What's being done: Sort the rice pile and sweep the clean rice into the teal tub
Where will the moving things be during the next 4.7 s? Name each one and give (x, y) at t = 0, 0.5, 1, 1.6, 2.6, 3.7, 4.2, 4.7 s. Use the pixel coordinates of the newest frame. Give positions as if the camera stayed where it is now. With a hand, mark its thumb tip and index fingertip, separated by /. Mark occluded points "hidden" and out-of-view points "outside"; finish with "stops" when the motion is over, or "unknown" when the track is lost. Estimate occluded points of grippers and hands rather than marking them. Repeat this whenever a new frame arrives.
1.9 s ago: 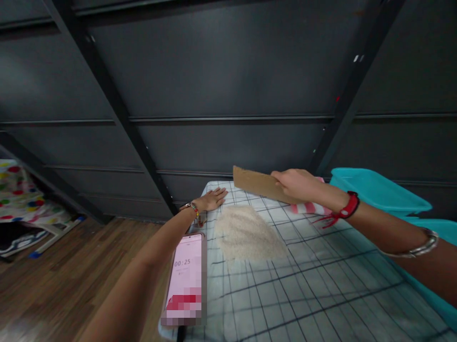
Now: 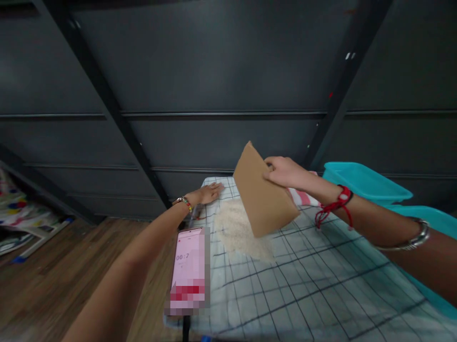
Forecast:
brown cardboard sheet: (263, 193) (233, 216) (234, 218) (240, 223) (238, 224) (241, 219) (239, 217) (248, 215)
pile of white rice: (239, 231) (259, 252) (260, 252) (266, 256) hidden hidden hidden (255, 259)
left hand: (219, 203)/(221, 196) (211, 209)/(213, 203) (211, 208)/(212, 195) (210, 212)/(212, 202) (208, 228)/(205, 204) (202, 242)/(210, 215) (203, 240)/(206, 212) unknown
right hand: (266, 175)/(260, 170) (238, 200)/(233, 196) (241, 200)/(235, 197) (246, 205)/(242, 204) (245, 209)/(241, 203) (251, 208)/(249, 201) (250, 206)/(248, 200) (257, 201)/(252, 195)

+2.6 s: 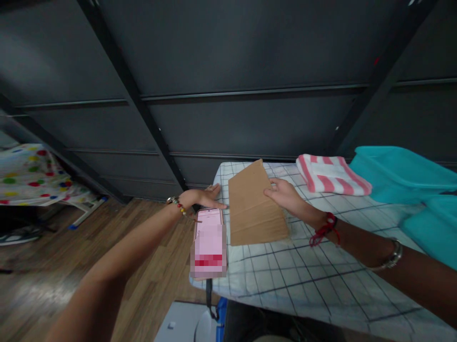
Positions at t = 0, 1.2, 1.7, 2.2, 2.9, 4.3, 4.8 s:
brown cardboard sheet: (256, 206) (259, 201) (258, 199) (266, 197) (269, 205) (270, 202) (271, 188)
pile of white rice: hidden hidden hidden (272, 239) hidden (288, 242) (271, 231)
left hand: (226, 208)/(221, 187) (220, 221)/(227, 197) (221, 219)/(223, 194) unknown
right hand: (264, 191)/(259, 185) (270, 190)/(268, 184) (269, 189)/(267, 183) (277, 184)/(271, 178) (274, 188)/(268, 183) (274, 180)/(266, 174) (277, 168)/(269, 161)

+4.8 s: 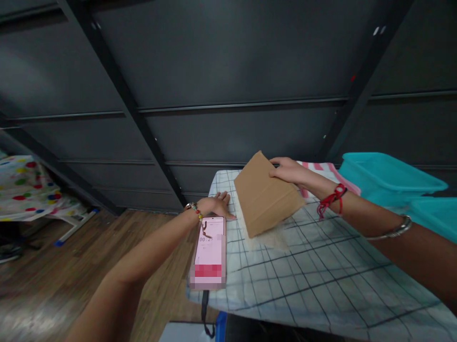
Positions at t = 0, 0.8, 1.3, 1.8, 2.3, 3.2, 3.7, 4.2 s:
brown cardboard sheet: (266, 196) (267, 176) (269, 168) (258, 181) (252, 184) stops
pile of white rice: (267, 238) (259, 220) (259, 220) (259, 221) (259, 221) (261, 226) stops
left hand: (235, 222)/(231, 195) (238, 195)/(238, 189) (237, 194)/(235, 188) (231, 195)/(231, 189) (231, 196)/(233, 191) (227, 200)/(229, 190) (224, 196)/(226, 188) (227, 195)/(228, 187)
right hand: (270, 176)/(262, 170) (270, 175)/(264, 176) (269, 158)/(262, 158) (274, 174)/(265, 175) (274, 174)/(261, 177) (261, 172)/(252, 179) (261, 170)/(254, 176) (267, 170)/(257, 176)

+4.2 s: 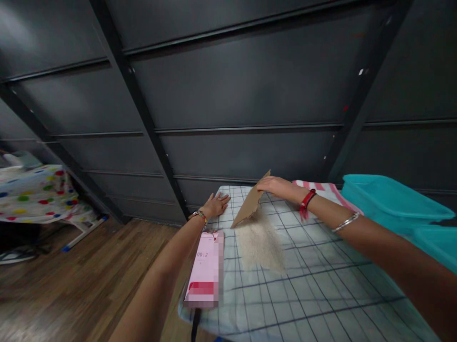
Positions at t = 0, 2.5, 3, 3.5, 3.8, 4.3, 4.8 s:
brown cardboard sheet: (250, 203) (295, 230) (263, 226) (257, 186) (247, 200) stops
pile of white rice: (258, 244) (251, 240) (250, 239) (253, 240) (254, 241) (254, 245) (253, 245)
right hand: (266, 188)/(257, 193) (263, 207)/(265, 200) (244, 208)/(246, 202) (247, 182)/(246, 175) (266, 192)/(259, 196) (258, 189)/(254, 193) (257, 187)/(252, 192)

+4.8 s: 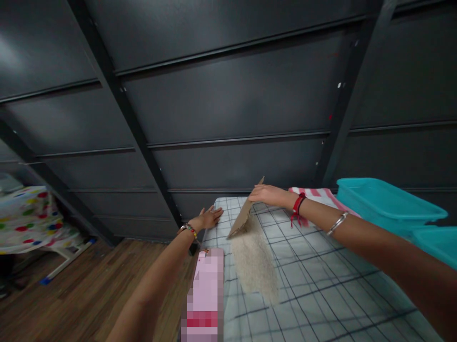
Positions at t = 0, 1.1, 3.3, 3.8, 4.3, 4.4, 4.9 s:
brown cardboard sheet: (244, 213) (302, 230) stops
empty teal plastic tub: (387, 204) (387, 204) (386, 195) (364, 190) (336, 307) (353, 320) (351, 320)
left hand: (219, 225)/(221, 216) (257, 231)/(259, 219) (401, 188)/(389, 181) (365, 184)/(347, 160) outside/(349, 275) outside/(361, 282) (318, 280)/(297, 234)
right hand: (253, 199)/(249, 204) (309, 220)/(310, 213) (418, 193)/(416, 184) (447, 181)/(396, 170) (416, 289)/(358, 264) (422, 302)/(370, 276) (412, 306)/(373, 272)

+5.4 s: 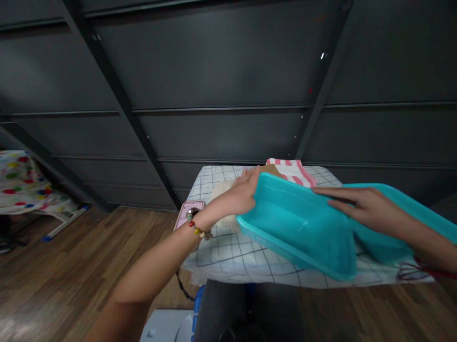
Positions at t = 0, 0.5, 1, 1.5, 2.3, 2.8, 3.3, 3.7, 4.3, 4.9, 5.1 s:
empty teal plastic tub: (298, 226) (263, 306) (250, 323) (256, 341) (252, 323) (244, 321) (248, 324) (248, 330) (247, 327) (245, 330) (247, 333)
right hand: (324, 202)/(306, 193) (283, 238)/(263, 236) (266, 288)/(246, 276) (268, 292)/(248, 281) (272, 282)/(249, 278) (265, 279)/(246, 276) (268, 281)/(247, 273) (267, 280)/(247, 272) (274, 280)/(248, 269) (255, 277)/(236, 271) (257, 277)/(240, 274)

